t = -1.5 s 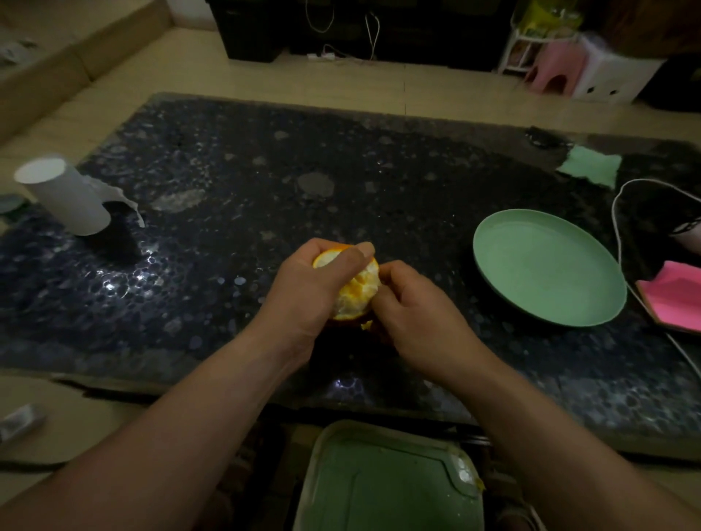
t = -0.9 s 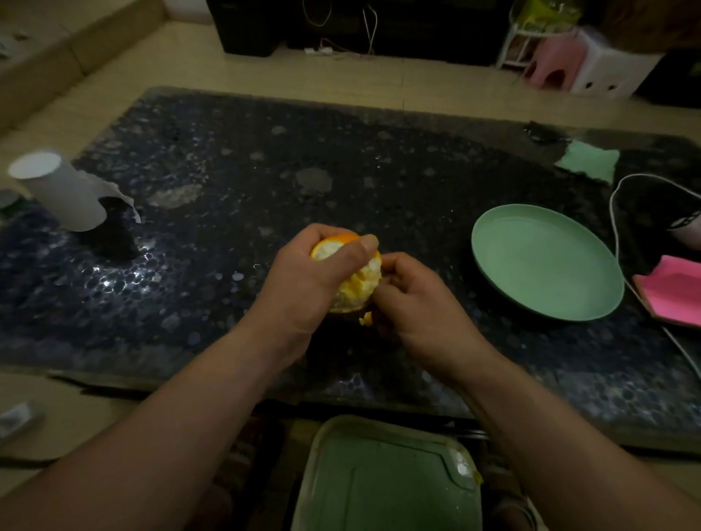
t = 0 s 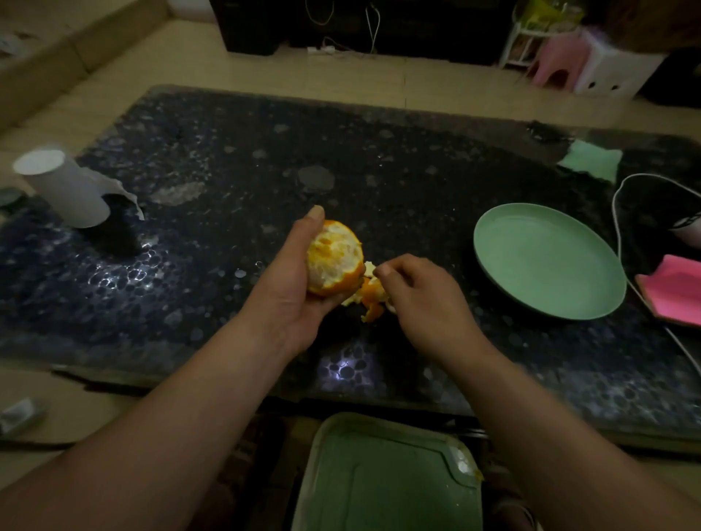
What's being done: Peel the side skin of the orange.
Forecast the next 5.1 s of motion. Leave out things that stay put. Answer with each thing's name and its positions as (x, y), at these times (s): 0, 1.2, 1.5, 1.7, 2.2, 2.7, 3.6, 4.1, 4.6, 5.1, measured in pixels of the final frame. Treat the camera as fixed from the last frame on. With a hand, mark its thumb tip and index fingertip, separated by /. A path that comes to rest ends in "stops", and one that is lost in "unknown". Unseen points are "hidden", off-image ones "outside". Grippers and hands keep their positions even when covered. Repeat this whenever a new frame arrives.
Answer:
partly peeled orange: (332, 258) (354, 262) (351, 253) (341, 251) (353, 265) (318, 257) (350, 268) (344, 256) (341, 278) (349, 277)
left hand: (325, 211)/(339, 231) (375, 234)/(367, 228) (361, 206)/(363, 230) (343, 205)/(356, 221) (372, 225)/(363, 236) (312, 204)/(325, 229) (370, 232)/(361, 245) (355, 212)/(351, 231) (360, 239)/(355, 253) (367, 242)/(363, 250)
right hand: (384, 265)/(376, 280) (358, 282)/(340, 304) (366, 294)/(351, 304) (358, 276)/(338, 298) (368, 281)/(359, 306) (379, 283)/(360, 283) (366, 276)/(369, 283) (378, 257)/(360, 265) (358, 282)/(356, 269) (373, 274)/(367, 280)

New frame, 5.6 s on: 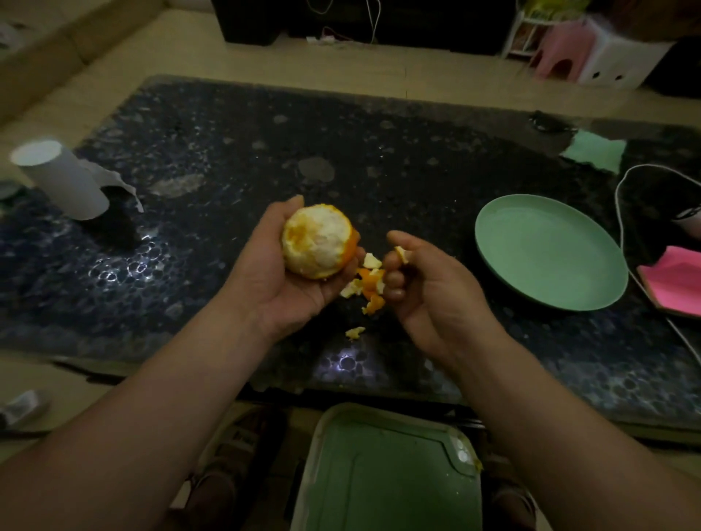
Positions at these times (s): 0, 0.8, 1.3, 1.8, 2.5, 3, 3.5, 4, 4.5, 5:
partly peeled orange: (320, 242) (336, 253) (348, 261) (345, 259) (346, 264) (324, 271) (322, 254) (332, 263) (341, 272) (350, 271)
left hand: (309, 201)/(344, 226) (334, 202)/(349, 229) (354, 206)/(364, 240) (347, 204)/(366, 234) (355, 217)/(360, 239) (339, 228)/(352, 252) (316, 209)/(331, 232) (337, 208)/(354, 236) (361, 231)/(363, 252) (365, 234)/(366, 251)
right hand: (395, 257)/(384, 237) (363, 263)/(358, 263) (364, 278)/(360, 269) (375, 267)/(360, 265) (376, 264)/(367, 264) (374, 270)/(351, 251) (378, 267)/(371, 270) (367, 264)/(356, 249) (366, 281)/(352, 243) (380, 268)/(361, 249)

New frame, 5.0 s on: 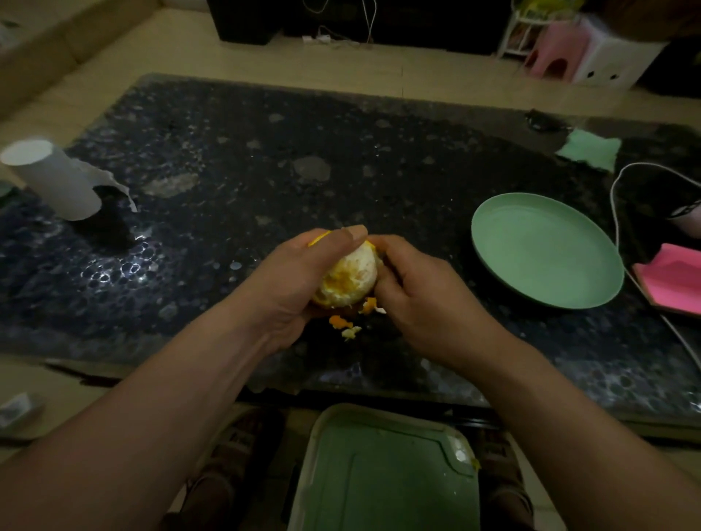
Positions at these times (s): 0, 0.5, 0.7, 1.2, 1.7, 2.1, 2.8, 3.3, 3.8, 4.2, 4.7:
partly peeled orange: (345, 270) (362, 252) (364, 258) (356, 251) (351, 249) (314, 235) (334, 261) (340, 269) (337, 263) (341, 263) (333, 267)
left hand: (360, 232)/(362, 250) (402, 281)/(364, 209) (388, 296)/(373, 220) (385, 270)/(360, 222) (378, 265)/(355, 223) (302, 212)/(329, 228) (345, 235)/(335, 239) (366, 254)/(349, 236) (359, 244)/(346, 230) (366, 245)/(350, 231) (332, 226)/(362, 251)
right hand: (376, 266)/(357, 248) (382, 275)/(368, 274) (387, 287)/(367, 287) (380, 280)/(358, 287) (380, 279)/(367, 291) (373, 282)/(347, 273) (357, 262)/(352, 245) (359, 280)/(348, 251) (360, 271)/(348, 249) (366, 270)/(350, 249) (380, 282)/(350, 250)

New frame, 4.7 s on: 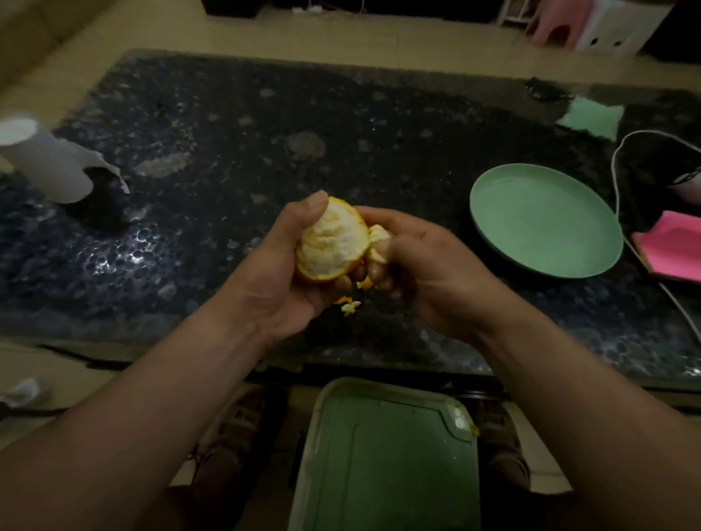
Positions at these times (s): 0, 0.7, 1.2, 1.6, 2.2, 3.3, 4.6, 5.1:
partly peeled orange: (331, 240) (334, 244) (348, 254) (345, 255) (340, 259) (337, 237) (344, 231) (337, 233)
broad orange peel piece: hidden hidden hidden hidden hidden (382, 226) (388, 213) (385, 217)
left hand: (328, 197)/(359, 223) (363, 226)/(340, 221) (386, 269)/(353, 241) (387, 255)/(352, 239) (379, 264)/(349, 241) (384, 264)/(340, 205) (371, 212)/(345, 206) (373, 216)/(336, 204)
right hand: (378, 254)/(347, 222) (376, 223)/(360, 228) (377, 249)/(369, 247) (380, 240)/(368, 251) (376, 243)/(365, 254) (376, 227)/(364, 229) (394, 214)/(382, 219) (382, 221)/(375, 236)

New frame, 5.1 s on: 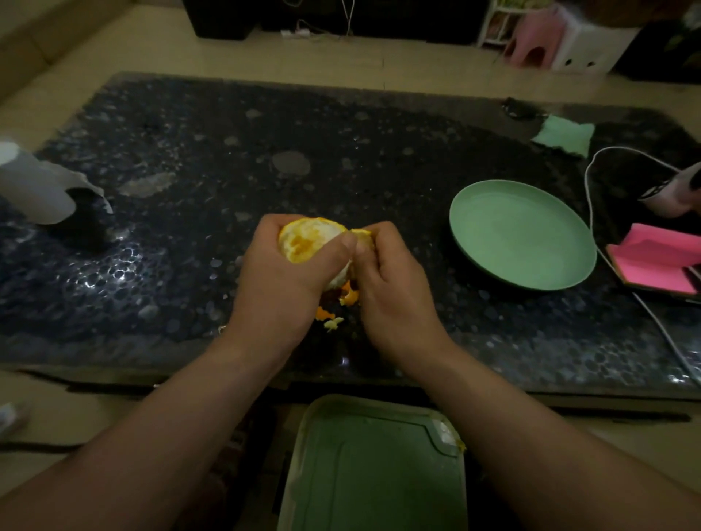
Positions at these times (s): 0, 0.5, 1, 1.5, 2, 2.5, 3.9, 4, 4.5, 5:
partly peeled orange: (315, 252) (321, 247) (308, 250) (320, 262) (330, 261) (335, 264) (296, 249) (302, 253) (321, 258) (322, 260)
broad orange peel piece: (363, 235) (372, 234) (359, 270) hidden hidden hidden hidden hidden hidden hidden
left hand: (349, 235)/(315, 223) (331, 217)/(329, 225) (302, 218)/(319, 229) (326, 237)/(327, 241) (343, 228)/(338, 229) (364, 249)/(343, 238) (291, 203)/(304, 221) (296, 205)/(312, 224) (319, 217)/(335, 237) (331, 217)/(338, 240)
right hand: (359, 239)/(354, 254) (373, 236)/(364, 234) (369, 257)/(355, 268) (342, 258)/(338, 248) (354, 262)/(359, 264) (353, 267)/(359, 287) (367, 282)/(346, 273) (363, 278)/(345, 260) (355, 246)/(350, 262) (350, 262)/(366, 286)

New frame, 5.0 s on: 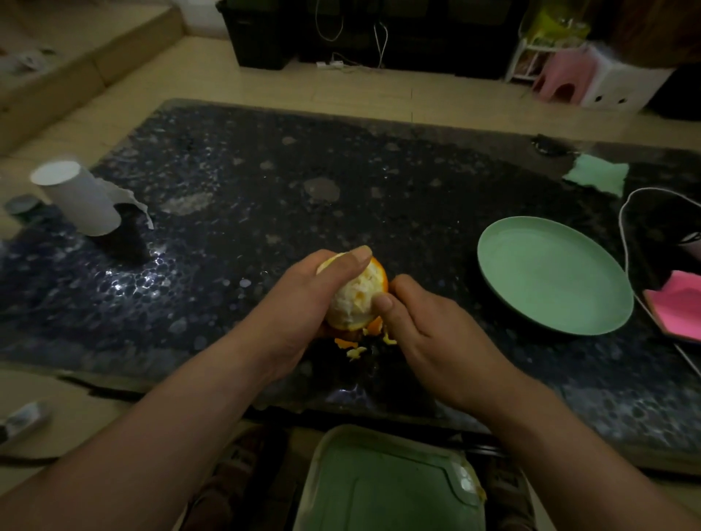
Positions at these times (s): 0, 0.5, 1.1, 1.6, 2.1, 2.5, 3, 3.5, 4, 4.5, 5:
left hand: (365, 251)/(369, 272) (376, 253)/(363, 267) (379, 255)/(370, 272) (370, 247)/(363, 270) (360, 250)/(361, 277) (377, 259)/(366, 274) (376, 254)/(363, 270) (385, 309)/(360, 270) (384, 328)/(367, 277) (388, 320)/(366, 272) (377, 319)/(367, 270)
right hand: (381, 296)/(395, 321) (384, 292)/(391, 319) (385, 295)/(390, 317) (395, 288)/(388, 325) (378, 275)/(366, 288) (389, 281)/(383, 298) (396, 276)/(385, 302) (387, 286)/(373, 281) (389, 301)/(384, 301) (399, 288)/(387, 292) (406, 277)/(401, 304)

